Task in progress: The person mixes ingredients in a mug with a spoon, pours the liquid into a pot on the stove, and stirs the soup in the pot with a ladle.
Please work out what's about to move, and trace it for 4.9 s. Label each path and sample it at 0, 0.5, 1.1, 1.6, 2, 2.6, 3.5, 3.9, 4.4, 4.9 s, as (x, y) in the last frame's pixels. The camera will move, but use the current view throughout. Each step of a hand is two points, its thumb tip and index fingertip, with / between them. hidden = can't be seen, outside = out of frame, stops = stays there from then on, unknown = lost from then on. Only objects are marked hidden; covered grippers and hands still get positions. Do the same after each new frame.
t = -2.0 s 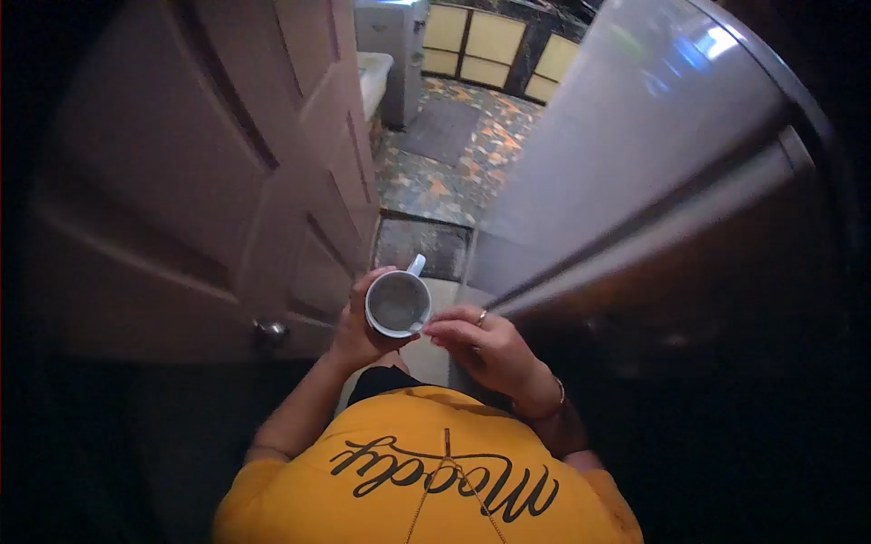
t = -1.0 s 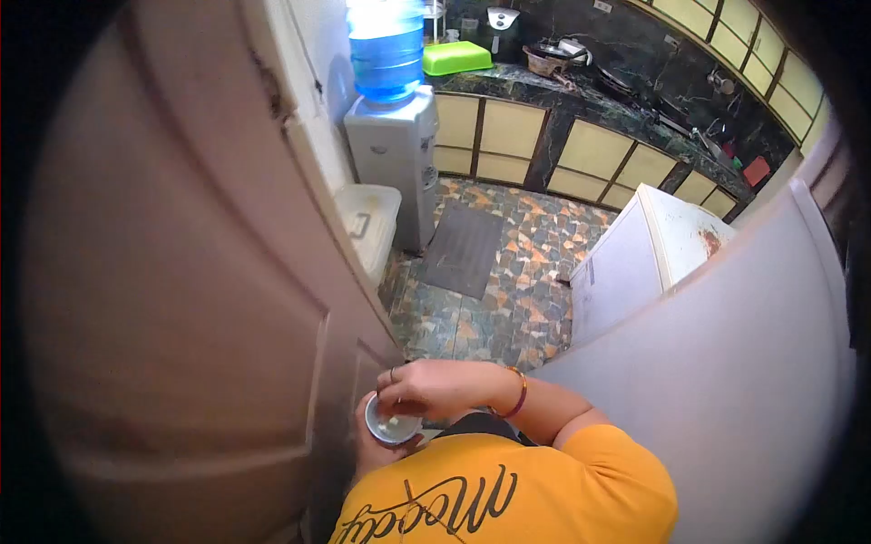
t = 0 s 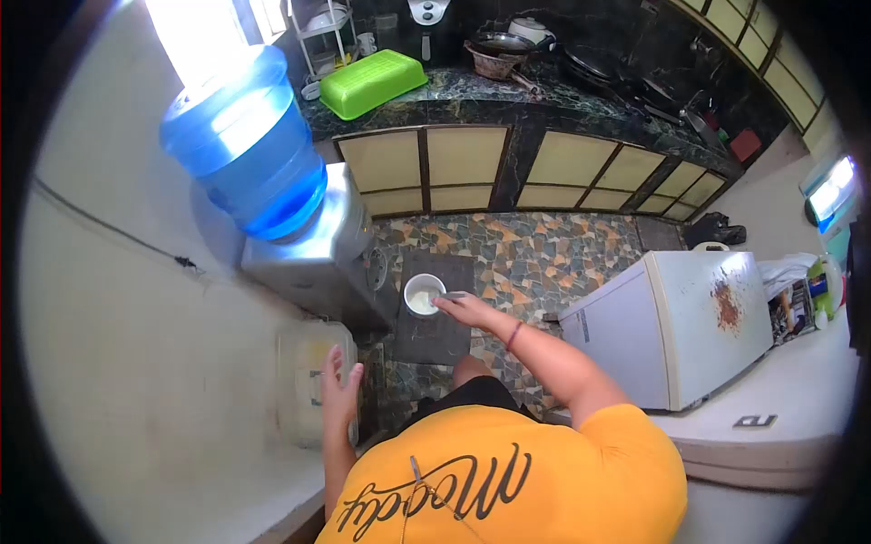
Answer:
white mug: (425, 294) (387, 230) (373, 231) (373, 231) (373, 228) (374, 231) (380, 230) (417, 198) (470, 174) (558, 164)
metal spoon: (448, 296) (396, 232) (384, 233) (384, 232) (383, 230) (383, 232) (391, 229) (432, 192) (494, 143) (579, 139)
left hand: (360, 368)/(336, 347) (355, 217)/(348, 198) stops
right hand: (434, 300)/(438, 310) (390, 231)/(397, 239) (379, 232)/(386, 238) (378, 230)/(384, 236) (378, 227)/(383, 234) (377, 228)/(383, 236) (387, 228)/(395, 235) (429, 192)/(438, 201) (494, 145)/(494, 143) (587, 149)/(585, 143)

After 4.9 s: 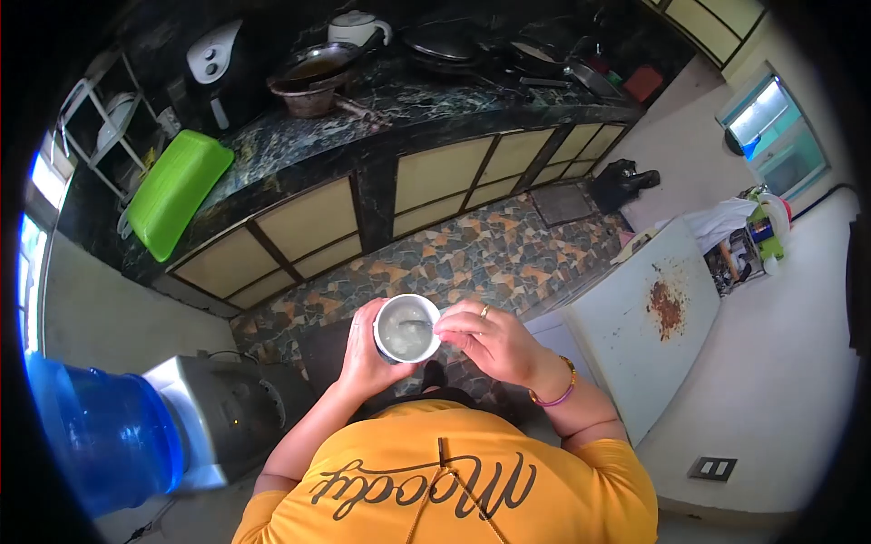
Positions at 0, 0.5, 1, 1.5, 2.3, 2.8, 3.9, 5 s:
white mug: (407, 329) (504, 251) (508, 171) (529, 139) (605, 136) (622, 137) (647, 112) (622, 76)
metal spoon: (426, 324) (531, 228) (533, 150) (548, 118) (621, 121) (637, 122) (661, 104) (632, 70)
left hand: (417, 357)/(389, 301) (507, 282)/(495, 227) (506, 195)/(503, 150) (523, 154)/(531, 122) (602, 149)/(606, 125) (619, 146)/(621, 127) (649, 119)/(642, 104) (626, 83)/(617, 70)
right hand: (445, 340)/(438, 330) (543, 261)/(540, 251) (540, 160)/(540, 151) (552, 127)/(553, 119) (624, 129)/(626, 120) (641, 129)/(642, 124) (665, 108)/(664, 106) (634, 70)/(632, 69)

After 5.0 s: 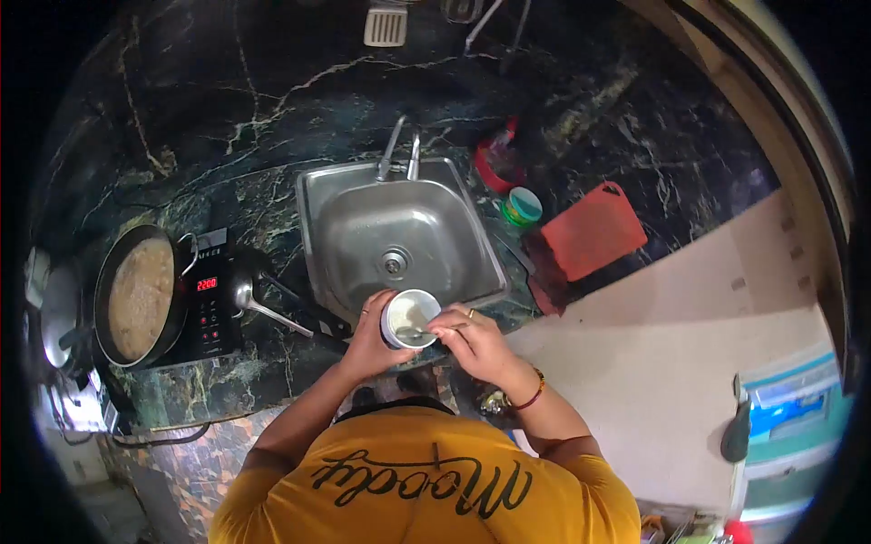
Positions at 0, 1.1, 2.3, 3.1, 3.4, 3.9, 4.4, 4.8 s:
white mug: (411, 320) (403, 203) (412, 218) (402, 262) (399, 274) (401, 288) (412, 287) (424, 287)
metal spoon: (426, 332) (419, 180) (431, 195) (421, 245) (421, 250) (419, 270) (449, 265) (470, 251)
left hand: (416, 350)/(396, 293) (413, 224)/(389, 194) (422, 239)/(396, 207) (422, 284)/(387, 248) (417, 301)/(381, 260) (414, 315)/(379, 272) (423, 315)/(389, 271) (433, 315)/(401, 269)
right hand: (440, 330)/(433, 324) (404, 178)/(401, 173) (408, 162)/(407, 152) (428, 242)/(421, 241) (429, 239)/(423, 238) (426, 262)/(419, 258) (455, 249)/(446, 249) (512, 222)/(502, 218)

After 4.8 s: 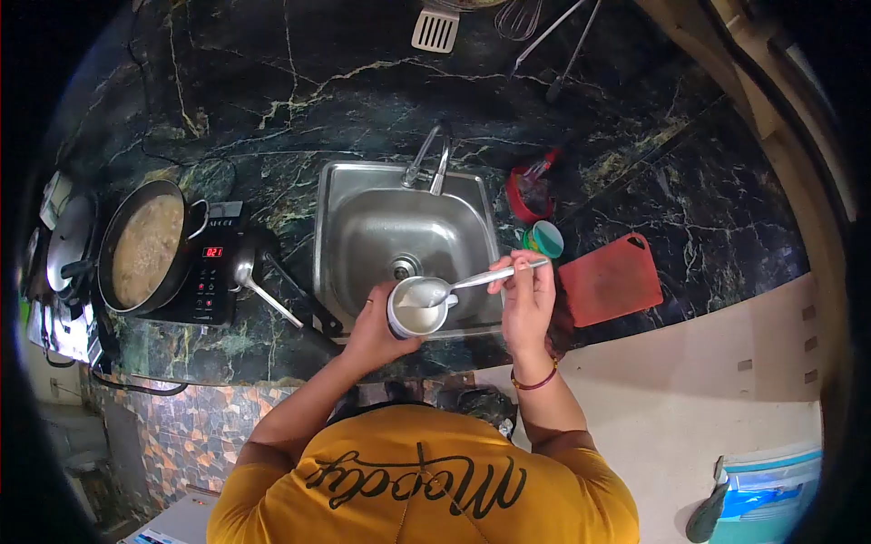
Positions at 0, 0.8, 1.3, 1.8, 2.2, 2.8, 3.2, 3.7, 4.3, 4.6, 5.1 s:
metal spoon: (470, 283) (451, 301) (447, 283) (442, 300) (445, 310) (440, 294) (435, 298) (467, 289) (460, 310) (451, 305) (443, 314)
left hand: (421, 338)/(398, 284) (426, 336)/(408, 280) (425, 334)/(405, 279) (425, 332)/(404, 279) (427, 330)/(404, 278) (430, 335)/(409, 282) (432, 339)/(413, 283) (432, 339)/(414, 285) (436, 340)/(417, 283) (434, 342)/(413, 285) (431, 340)/(410, 286)
right hand: (520, 262)/(511, 256) (462, 294)/(454, 290) (459, 280)/(452, 274) (456, 293)/(448, 288) (458, 301)/(450, 298) (455, 289)/(446, 286) (448, 307)/(444, 303) (482, 270)/(473, 270) (501, 305)/(496, 298) (465, 308)/(461, 305) (461, 312)/(454, 311)

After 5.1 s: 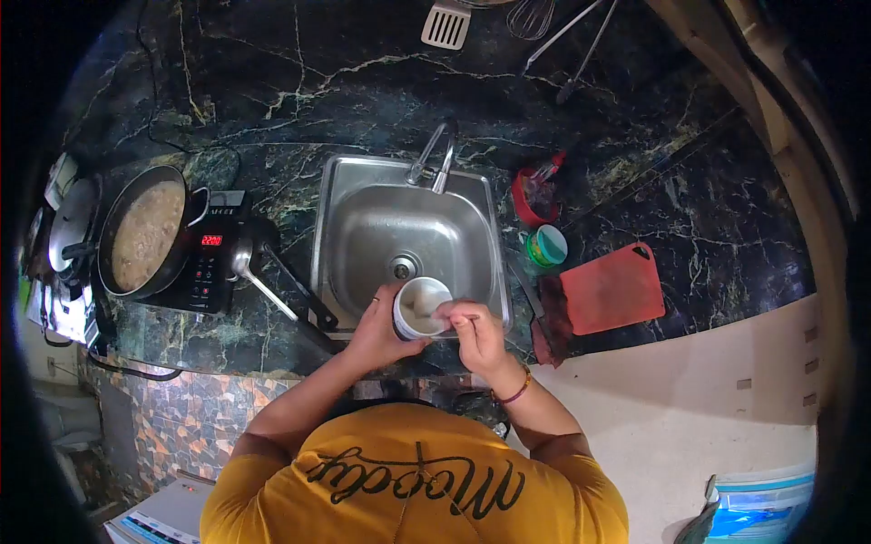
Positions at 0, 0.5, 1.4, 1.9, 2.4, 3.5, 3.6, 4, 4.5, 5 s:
white mug: (423, 307) (421, 306) (422, 311) (413, 318) (397, 320) (373, 316) (375, 315) (377, 313) (377, 312) (388, 309)
metal spoon: (437, 316) (454, 307) (444, 318) (438, 307) (409, 311) (410, 283) (391, 304) (385, 303) (391, 309) (400, 287)
left hand: (424, 342)/(405, 285) (425, 336)/(404, 284) (427, 342)/(405, 289) (418, 349)/(393, 295) (406, 350)/(377, 296) (386, 347)/(357, 292) (389, 347)/(360, 292) (387, 344)/(358, 290) (388, 344)/(361, 288) (396, 340)/(371, 286)
right hand: (455, 315)/(448, 313) (468, 298)/(459, 294) (462, 310)/(451, 311) (453, 295)/(447, 296) (419, 303)/(412, 304) (459, 246)/(445, 244) (438, 275)/(428, 271) (399, 295)/(390, 294) (406, 290)/(397, 293) (411, 282)/(403, 278)

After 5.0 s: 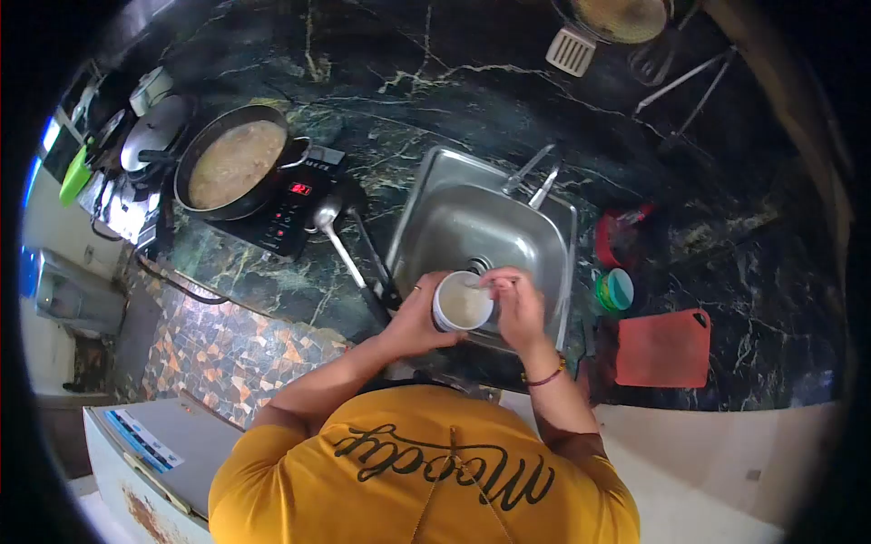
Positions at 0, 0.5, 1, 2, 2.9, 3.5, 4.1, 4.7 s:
white mug: (463, 302) (466, 302) (475, 305) (483, 306) (480, 306) (482, 305) (477, 311) (468, 314)
metal spoon: (483, 284) (487, 307) (506, 292) (543, 295) (506, 296) (509, 305) (480, 318) (521, 301)
left hand: (460, 334)/(453, 276) (465, 334)/(459, 275) (470, 333)/(467, 278) (476, 335)/(476, 277) (473, 337)/(473, 276) (476, 337)/(472, 278) (473, 350)/(480, 290) (465, 346)/(465, 286)
right hand: (495, 282)/(489, 277) (504, 297)/(496, 294) (524, 287)/(517, 283) (596, 289)/(587, 285) (523, 300)/(515, 295) (535, 294)/(525, 292) (486, 359)/(483, 349) (558, 288)/(546, 286)

